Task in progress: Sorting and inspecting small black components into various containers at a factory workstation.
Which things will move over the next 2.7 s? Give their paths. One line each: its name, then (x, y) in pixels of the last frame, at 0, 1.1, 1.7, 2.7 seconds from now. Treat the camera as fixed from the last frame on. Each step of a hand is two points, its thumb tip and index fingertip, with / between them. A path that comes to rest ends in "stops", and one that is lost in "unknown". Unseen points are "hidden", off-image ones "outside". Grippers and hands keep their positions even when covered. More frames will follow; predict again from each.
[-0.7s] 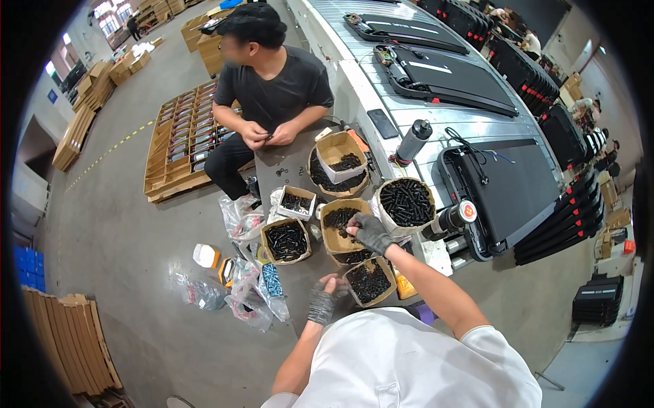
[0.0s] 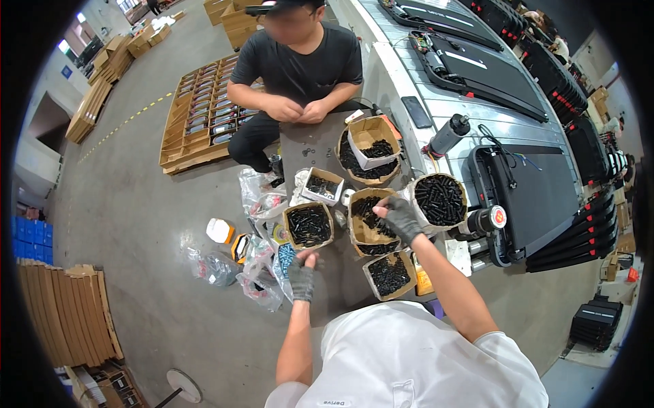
left hand: (314, 255)/(314, 250) (306, 233)/(304, 227) (319, 236)/(321, 230) (351, 267)/(348, 255)
right hand: (378, 210)/(381, 208) (359, 225)/(360, 221) (378, 219)/(383, 215) (367, 262)/(364, 266)

